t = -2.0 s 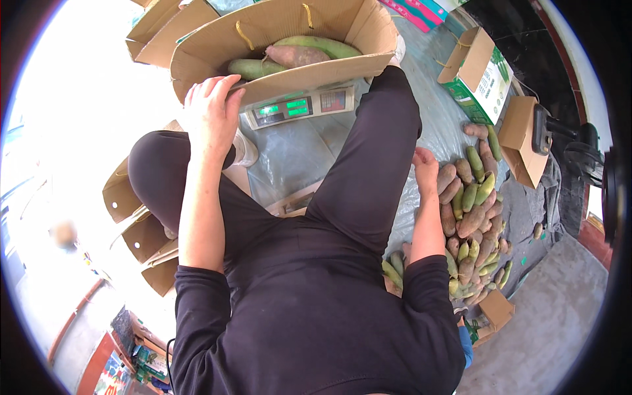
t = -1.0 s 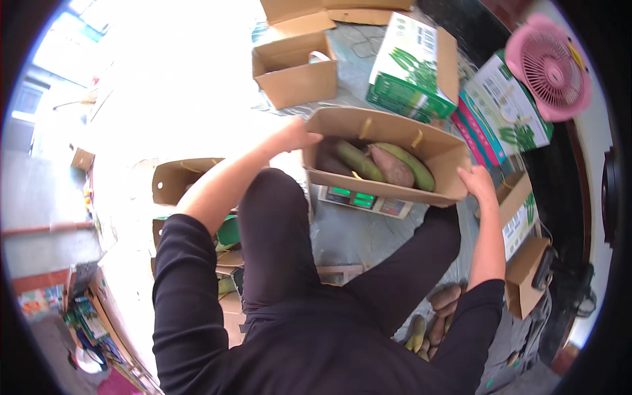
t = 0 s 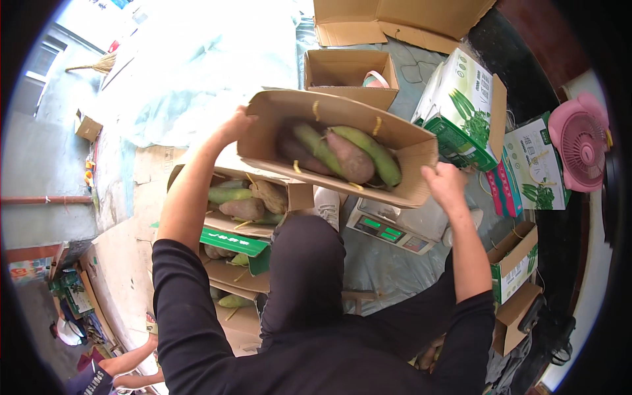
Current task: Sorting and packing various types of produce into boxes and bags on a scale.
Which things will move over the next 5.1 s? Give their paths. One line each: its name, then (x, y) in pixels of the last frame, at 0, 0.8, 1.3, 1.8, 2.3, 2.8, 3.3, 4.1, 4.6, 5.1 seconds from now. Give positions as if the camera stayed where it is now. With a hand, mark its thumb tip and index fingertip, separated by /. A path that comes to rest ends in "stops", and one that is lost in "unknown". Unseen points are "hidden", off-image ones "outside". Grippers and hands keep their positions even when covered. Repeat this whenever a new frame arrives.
cardboard gift box filled with produce: (338, 146) (246, 154) (250, 142) stops
green and white gift box with yellow handles: (513, 261) (513, 261) (513, 261) (513, 261) (513, 261) (513, 261) (517, 265) (503, 285) (497, 235) (435, 197)
left hand: (254, 120)/(243, 116) (179, 146)/(177, 146) (186, 156)/(174, 148) (280, 156)/(282, 139) (367, 192)/(371, 176) (367, 188)/(375, 174) (376, 193)/(382, 178) (369, 202)/(376, 186) (374, 205)/(389, 172) (351, 202)/(366, 165)
right hand: (422, 169)/(432, 177) (291, 160)/(300, 167) (348, 197)/(349, 198) (450, 214)/(450, 213) (474, 271)/(476, 270) (478, 262)/(479, 266) (494, 274)/(490, 276) (494, 336)/(492, 332) (537, 322)/(531, 309) (513, 227)/(498, 235)

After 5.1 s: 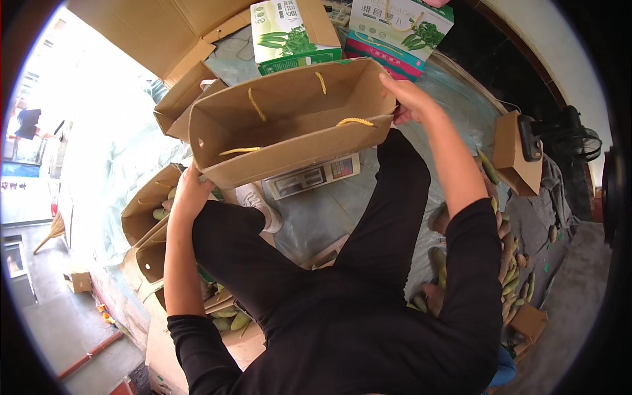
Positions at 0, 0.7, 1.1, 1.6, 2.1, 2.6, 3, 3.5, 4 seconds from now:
green and white gift box with yellow handles: (291, 120) (297, 126) (301, 125) (301, 125) (307, 123) (310, 123) (307, 122) (304, 122) (302, 123)
large reddish sweet potato: (438, 219) (438, 219) (438, 219) (438, 219) (438, 219) (448, 220) (445, 216) (433, 219) (427, 118)
left hand: (217, 180)/(208, 149) (221, 177)/(220, 153) (221, 173)/(225, 150) (265, 157)/(267, 127) (269, 157)/(266, 147) (265, 161)/(262, 155) (267, 162)/(266, 156) (274, 161)/(272, 154) (277, 161)/(275, 154)
right hand: (381, 76)/(383, 96) (372, 116)/(372, 107) (422, 186)/(422, 183) (391, 259)/(392, 261) (435, 239)/(444, 238) (438, 228)/(451, 232) (434, 222)/(446, 226) (434, 218)/(432, 221) (442, 138)/(434, 120)

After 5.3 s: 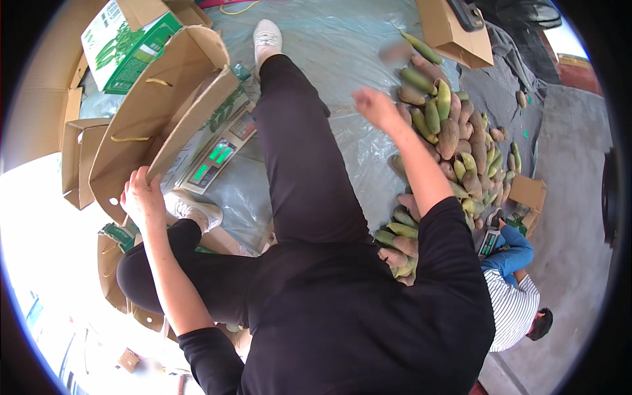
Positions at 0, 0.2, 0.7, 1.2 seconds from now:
right hand: (357, 107)/(354, 98) (378, 168)/(377, 163) (412, 177)/(418, 165) (406, 180)/(407, 170)

